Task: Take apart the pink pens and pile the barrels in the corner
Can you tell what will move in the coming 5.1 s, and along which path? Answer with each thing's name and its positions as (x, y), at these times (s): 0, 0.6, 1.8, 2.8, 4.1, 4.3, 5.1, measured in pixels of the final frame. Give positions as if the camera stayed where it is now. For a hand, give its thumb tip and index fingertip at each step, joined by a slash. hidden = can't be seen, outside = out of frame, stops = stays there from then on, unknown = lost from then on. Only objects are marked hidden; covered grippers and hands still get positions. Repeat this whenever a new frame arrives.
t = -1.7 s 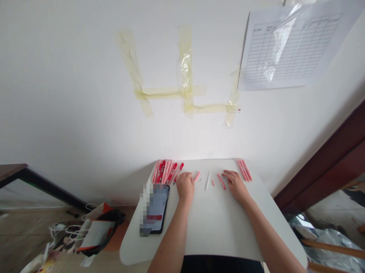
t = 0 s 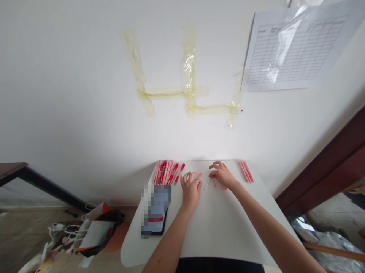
white ink refill: (208, 181) (210, 175) (209, 181) (214, 176) (213, 177) (213, 177) (213, 182)
pink pen tip section: (199, 175) (199, 175) (199, 175) (200, 176) (202, 179) (204, 180) (206, 183)
right hand: (212, 175)/(209, 177) (220, 171)/(217, 172) (219, 178)/(216, 178) (222, 177)/(218, 176) (222, 177)/(219, 176) (221, 177)/(218, 176) (217, 180)/(214, 180)

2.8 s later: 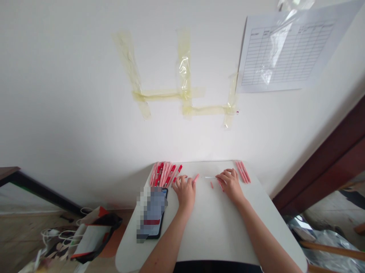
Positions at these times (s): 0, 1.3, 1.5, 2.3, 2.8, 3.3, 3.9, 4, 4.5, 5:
white ink refill: (211, 177) (210, 179) (211, 178) (211, 183) (208, 176) (200, 174) stops
pink pen tip section: (197, 177) (199, 181) (201, 181) (203, 185) (201, 181) (197, 180) stops
left hand: (193, 183)/(193, 182) (193, 183)/(195, 182) (195, 184)/(196, 182) (199, 186)/(200, 185) (197, 185)/(197, 185) (194, 185)/(194, 187) (195, 186)/(194, 184) (196, 186)/(195, 183) (208, 189)/(208, 182) (212, 188)/(211, 184)

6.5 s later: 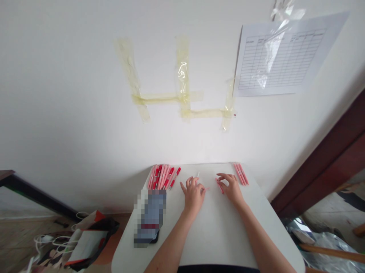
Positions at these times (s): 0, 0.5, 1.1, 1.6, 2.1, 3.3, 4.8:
left hand: (205, 190)/(204, 191) (203, 188)/(204, 186) (203, 187)/(204, 186) (203, 188)/(205, 187) (204, 188)/(206, 187) (207, 188)/(208, 186) (211, 195)/(210, 192)
right hand: (218, 181)/(217, 178) (216, 183)/(215, 183) (215, 185)/(214, 184) (215, 184)/(214, 185) (214, 186)/(213, 186) (213, 188)/(211, 187) (215, 184)/(213, 185)

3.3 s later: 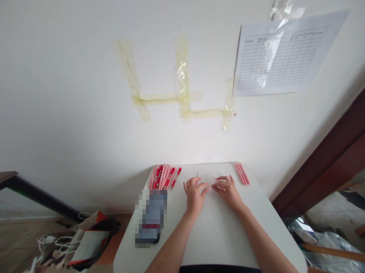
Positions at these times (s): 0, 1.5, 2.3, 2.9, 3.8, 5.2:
pink pen barrel: (217, 187) (215, 189) (210, 185) (209, 186) (201, 182) (207, 185)
left hand: (208, 188)/(209, 186) (212, 194)/(211, 192) (202, 189)/(204, 186) (204, 187)/(205, 185) (204, 183)/(202, 183) (208, 187)/(208, 186)
right hand: (213, 188)/(212, 187) (216, 184)/(214, 185) (223, 180)/(221, 180) (216, 187)/(214, 187) (214, 183)/(211, 178) (214, 185)/(211, 182)

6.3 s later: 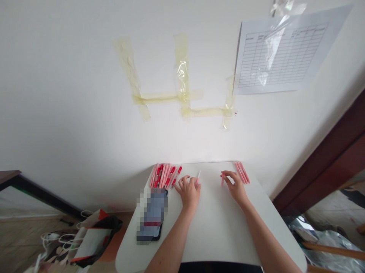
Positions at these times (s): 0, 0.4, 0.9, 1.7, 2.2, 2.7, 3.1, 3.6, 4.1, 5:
white ink refill: (198, 174) (201, 175) (206, 176) (210, 177) (209, 182) hidden hidden hidden hidden hidden
pink pen tip section: (197, 181) (198, 181) (200, 180) (201, 180) (203, 183) stops
pink pen barrel: (222, 180) (221, 178) (223, 177) (220, 178) (217, 180) (213, 183) stops
left hand: (198, 185)/(196, 181) (196, 183)/(195, 185) (198, 183)/(199, 182) (198, 181)/(199, 180) (199, 184)/(202, 183) (202, 185)/(204, 184) (202, 185)/(204, 185) (202, 185)/(204, 185) (201, 184)/(203, 183) (200, 183)/(201, 183)
right hand: (224, 176)/(222, 173) (223, 179)/(222, 171) (224, 177)/(223, 176) (221, 180)/(218, 177) (219, 182)/(216, 180) (217, 184)/(213, 182) (217, 184)/(213, 181) (216, 184)/(213, 181) (216, 185)/(215, 179) (218, 181)/(218, 182)

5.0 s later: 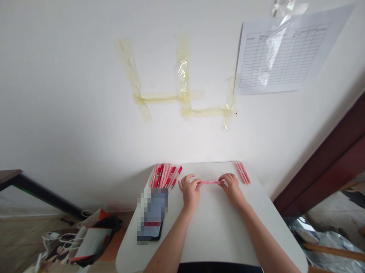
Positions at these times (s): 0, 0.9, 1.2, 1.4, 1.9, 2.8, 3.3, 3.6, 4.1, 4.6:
pink pen tip section: (204, 183) (203, 182) (204, 183) (204, 183) (205, 184) (205, 185) (206, 184) (208, 185) (227, 183) (226, 190)
pink pen barrel: (214, 183) (215, 182) (215, 184) (215, 183) (215, 183) (215, 183) (217, 182) (219, 179) (236, 177) (236, 179)
left hand: (201, 183)/(202, 183) (201, 183)/(202, 182) (201, 183)/(202, 183) (201, 183)/(202, 183) (201, 185)/(203, 184) (201, 185)/(203, 184) (203, 186)/(204, 184) (207, 189)/(206, 184) (203, 187)/(204, 184) (203, 186)/(203, 183)
right hand: (219, 182)/(219, 182) (219, 182)/(220, 183) (220, 181)/(221, 186) (219, 181)/(220, 185) (221, 180)/(221, 184) (220, 180)/(221, 186) (222, 179)/(223, 182) (226, 175)/(225, 177) (242, 170)/(237, 169) (243, 170)/(238, 177)

